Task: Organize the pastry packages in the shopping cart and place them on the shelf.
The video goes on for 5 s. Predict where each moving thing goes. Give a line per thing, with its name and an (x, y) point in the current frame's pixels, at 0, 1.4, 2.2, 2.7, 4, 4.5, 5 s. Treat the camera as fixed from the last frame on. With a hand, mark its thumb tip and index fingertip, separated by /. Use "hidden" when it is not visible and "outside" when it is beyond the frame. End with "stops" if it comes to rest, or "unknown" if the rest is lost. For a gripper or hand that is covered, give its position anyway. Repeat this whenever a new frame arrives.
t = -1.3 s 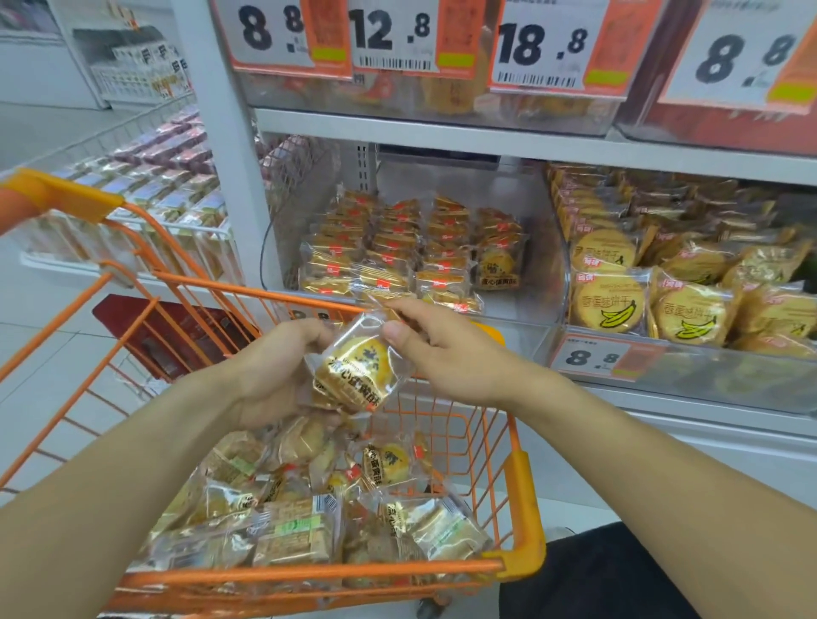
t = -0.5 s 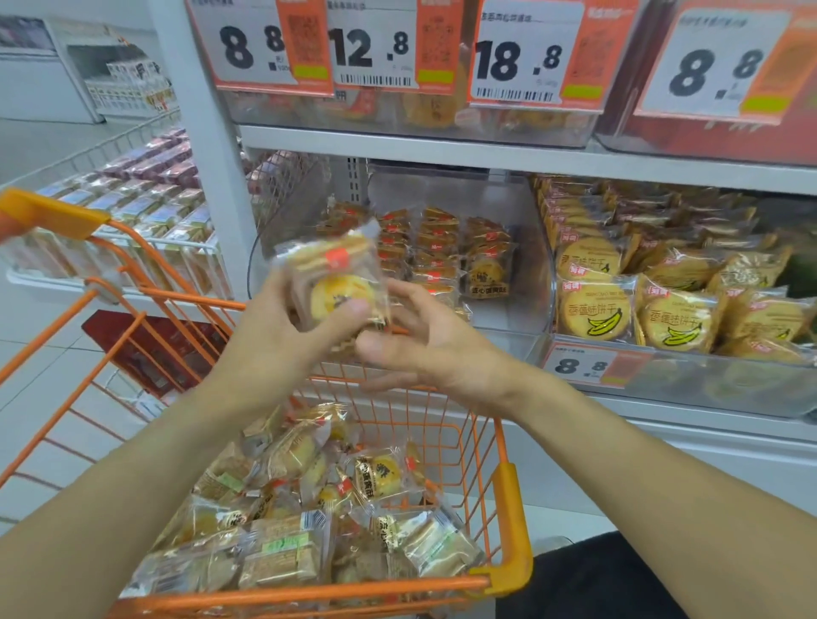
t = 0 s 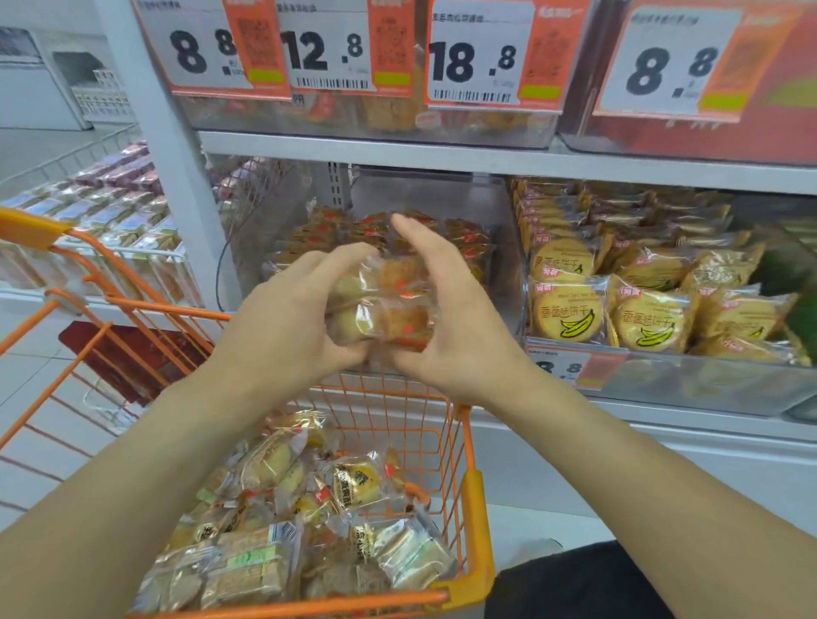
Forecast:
stack of wrapped yellow pastries: (380, 304) (444, 290) (447, 285) (447, 287) (465, 296) stops
square cake pack with green label: (251, 564) (251, 564) (251, 564) (251, 564) (251, 564) (254, 542) (256, 517)
left hand: (382, 344)/(382, 251) (421, 298)/(425, 257) (418, 296)/(425, 256) (418, 296)/(425, 255) (258, 541)/(248, 521) unknown
right hand: (367, 350)/(397, 223) (468, 281)/(451, 257) (465, 291)/(462, 245) (479, 276)/(467, 260) (325, 510)/(349, 470) unknown

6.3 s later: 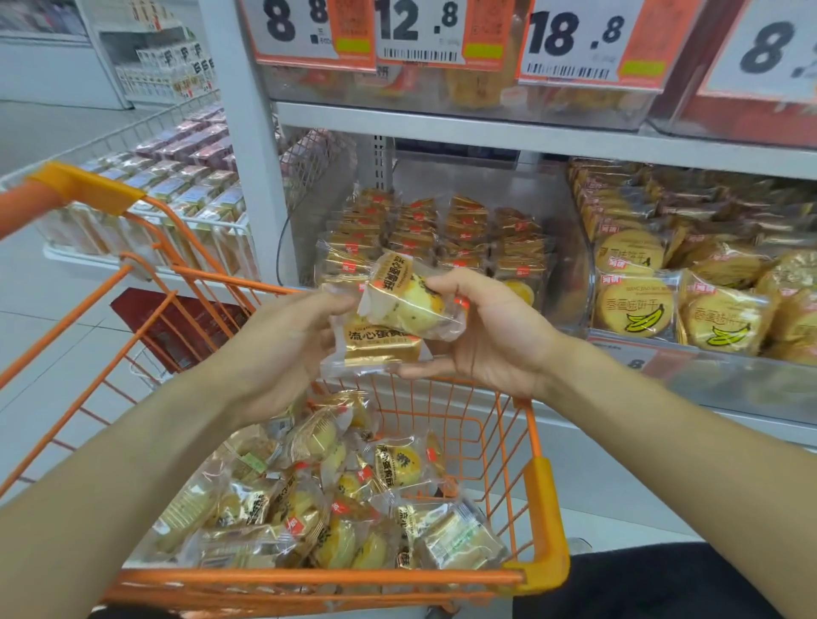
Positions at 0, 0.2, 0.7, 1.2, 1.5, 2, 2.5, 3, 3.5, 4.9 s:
orange shopping cart: (306, 428) (306, 428) (306, 428) (306, 428) (306, 428) (306, 428) (306, 428) (310, 432) (311, 427) (287, 436)
wrapped yellow pastry: (411, 297) (403, 343) (427, 322) (391, 344) (393, 367) (460, 302) (531, 283) (507, 306) hidden (531, 328)
wrapped yellow pastry: (377, 345) (365, 396) (357, 360) (382, 388) (377, 375) (433, 307) (540, 273) (509, 287) hidden (524, 293)
left hand: (357, 302)/(384, 306) (352, 313)/(375, 325) (366, 300)/(382, 318) (412, 374)/(416, 325) (419, 427)/(421, 331) (476, 349)/(456, 270) (506, 320)/(502, 288) (501, 334)/(474, 313) (496, 339)/(477, 315) (274, 410)/(260, 388)
right hand: (419, 289)/(386, 297) (406, 335)/(397, 342) (437, 297)/(424, 282) (378, 296)/(382, 317) (399, 339)/(392, 297) (433, 363)/(454, 264) (556, 307)/(523, 231) (551, 306)/(512, 264) (466, 292)/(491, 286) (332, 482)/(293, 410)

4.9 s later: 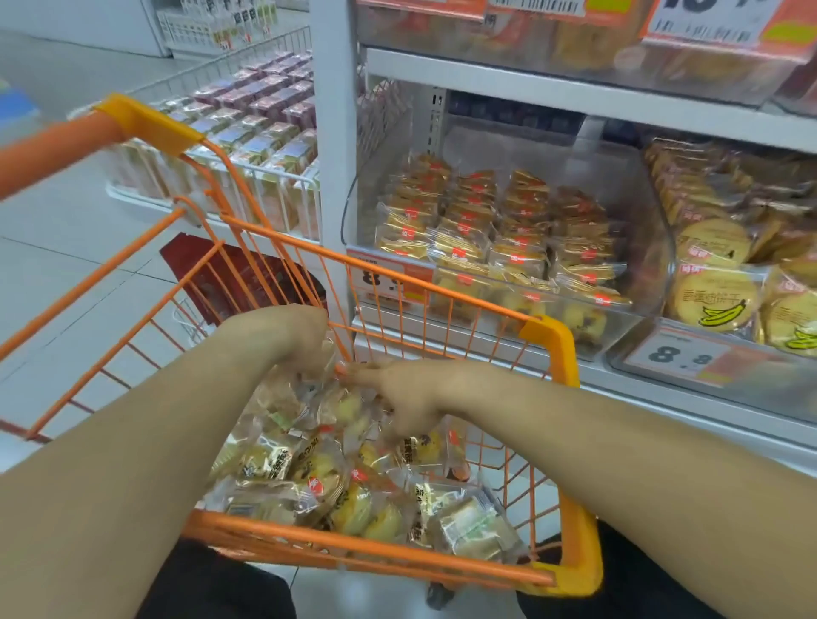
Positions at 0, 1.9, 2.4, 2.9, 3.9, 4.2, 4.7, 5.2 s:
orange shopping cart: (325, 396) (325, 396) (325, 396) (325, 396) (325, 396) (325, 396) (342, 377) (345, 360)
wrapped yellow pastry: (342, 408) (442, 263) (441, 277) (477, 268) (495, 229) (481, 235) (454, 157) (423, 143)
wrapped yellow pastry: hidden hidden hidden (403, 259) (507, 176) (498, 177) (471, 137) (437, 123)
right hand: (379, 441)/(342, 370) (462, 248)/(391, 278) (456, 253)/(399, 277) (473, 201)/(442, 234) (526, 190)/(525, 185) (474, 213)/(481, 210) (456, 135)/(464, 154) (426, 120)/(478, 108)

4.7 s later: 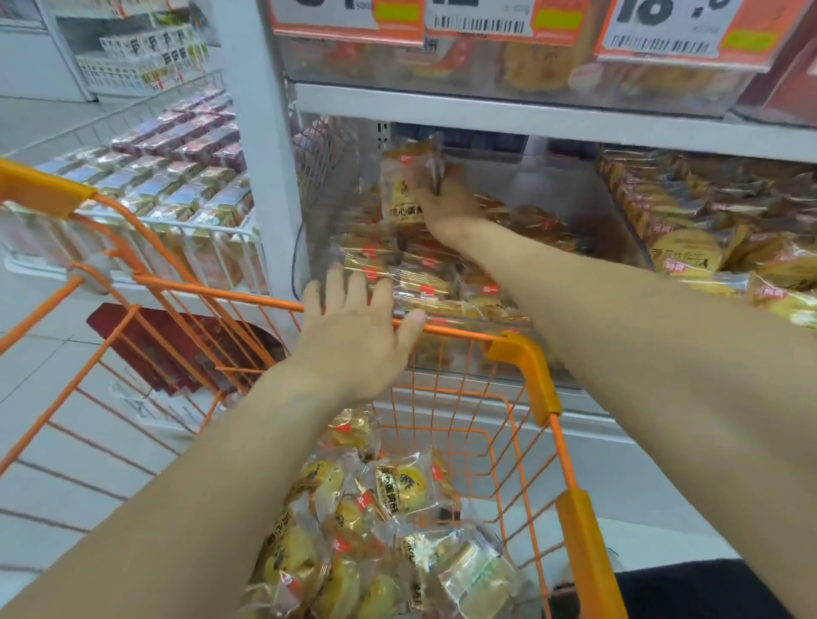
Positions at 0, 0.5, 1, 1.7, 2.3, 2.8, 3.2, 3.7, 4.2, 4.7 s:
orange shopping cart: (313, 453) (311, 431) (314, 433) (327, 542) (450, 540) stops
wrapped yellow pastry: (408, 188) (374, 174) (377, 181) (385, 180) stops
wrapped yellow pastry: (424, 166) (386, 153) (384, 154) (389, 147) stops
wrapped yellow pastry: (406, 486) (406, 486) (406, 486) (406, 486) (464, 525) (508, 537) (467, 483) (484, 387) (429, 367) (423, 355)
wrapped yellow pastry: (351, 431) (351, 431) (351, 431) (351, 431) (422, 469) (436, 467) (431, 427) (435, 378) (464, 429) (425, 390)
left hand: (417, 302)/(385, 280) (414, 308)/(386, 279) (415, 305)/(387, 282) (360, 343)/(378, 350) (416, 484)/(403, 447) (430, 470)/(423, 442) (454, 424)/(397, 454) (445, 324)/(464, 353) (416, 317)/(498, 369) (448, 306)/(452, 328)
right hand: (408, 165)/(419, 184) (373, 151)/(426, 134) (374, 158)/(416, 142) (434, 489)/(440, 468) (514, 561)/(492, 523) (525, 539)/(526, 528) (562, 533)/(488, 451) (561, 428)/(479, 336) (500, 368)/(475, 341) (467, 292)/(458, 286)

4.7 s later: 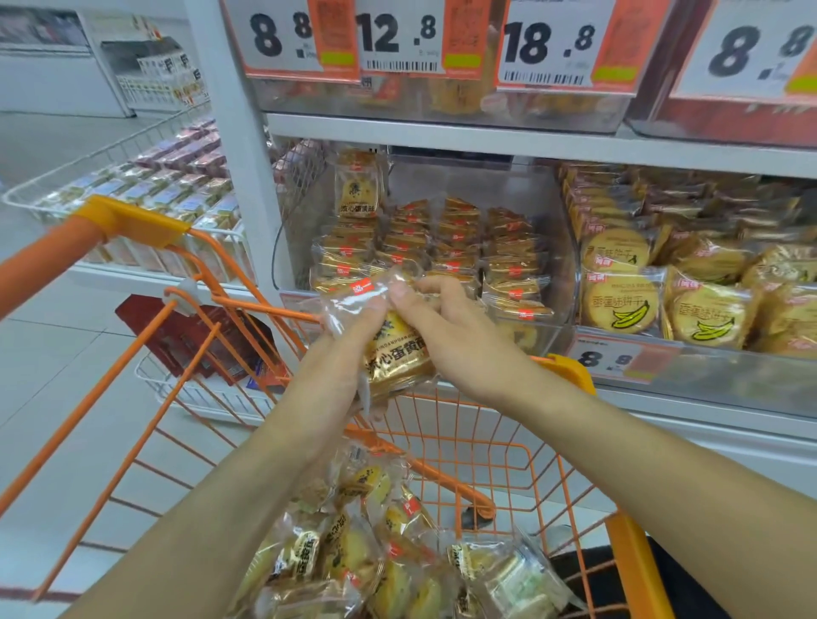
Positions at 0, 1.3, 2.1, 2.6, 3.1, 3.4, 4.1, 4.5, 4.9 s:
orange shopping cart: (364, 462) (336, 430) (328, 417) (325, 453) (338, 446) stops
wrapped yellow pastry: (383, 338) (356, 193) (340, 212) stops
wrapped yellow pastry: (373, 364) (361, 168) (345, 179) stops
wrapped yellow pastry: (368, 480) (368, 480) (368, 480) (368, 480) (363, 462) (376, 469) (365, 466) (415, 454) (428, 315)
wrapped yellow pastry: hidden hidden hidden hidden hidden (326, 449) (337, 419) (323, 434) (384, 350)
left hand: (389, 293)/(404, 314) (380, 338)/(349, 266) (385, 331)/(350, 271) (332, 325)/(350, 306) (309, 475)/(289, 453) (296, 435)/(294, 422) (333, 404)/(321, 377) (317, 405)/(329, 405) (354, 348)/(352, 330)
right hand: (388, 278)/(403, 278) (328, 226)/(378, 190) (362, 155)/(371, 180) (367, 325)/(365, 337) (379, 483)/(356, 424) (390, 479)/(380, 453) (378, 458)/(395, 458) (414, 446)/(405, 423) (427, 282)/(403, 298)

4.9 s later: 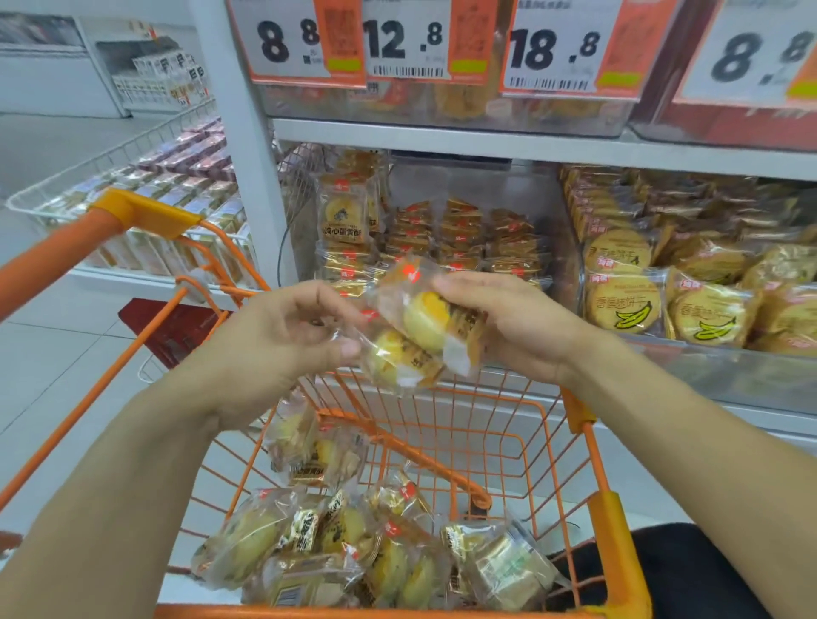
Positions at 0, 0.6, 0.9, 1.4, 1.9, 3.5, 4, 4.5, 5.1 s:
wrapped yellow pastry: (434, 316) (419, 281) (363, 313) (383, 302) (364, 213) (329, 245) stops
wrapped yellow pastry: (393, 354) (384, 314) (344, 292) (374, 261) (354, 188) (336, 211) stops
wrapped yellow pastry: (347, 528) (347, 528) (347, 528) (347, 528) (347, 528) (347, 528) (344, 521) (346, 520) (428, 394)
wrapped pale pastry: (243, 539) (243, 539) (243, 539) (243, 539) (243, 539) (243, 539) (243, 539) (264, 498) (318, 372)
left hand: (364, 352)/(361, 333) (371, 273)/(404, 281) (379, 271)/(389, 279) (364, 253)/(398, 308) (374, 345)/(340, 281) (339, 403)/(329, 369) unknown
right hand: (434, 286)/(410, 301) (438, 247)/(418, 274) (383, 286)/(378, 264) (368, 352)/(388, 278) (342, 243)/(381, 212) (371, 353)/(371, 359) (349, 500)/(391, 494) (369, 507)/(387, 504) (442, 348)/(443, 358)

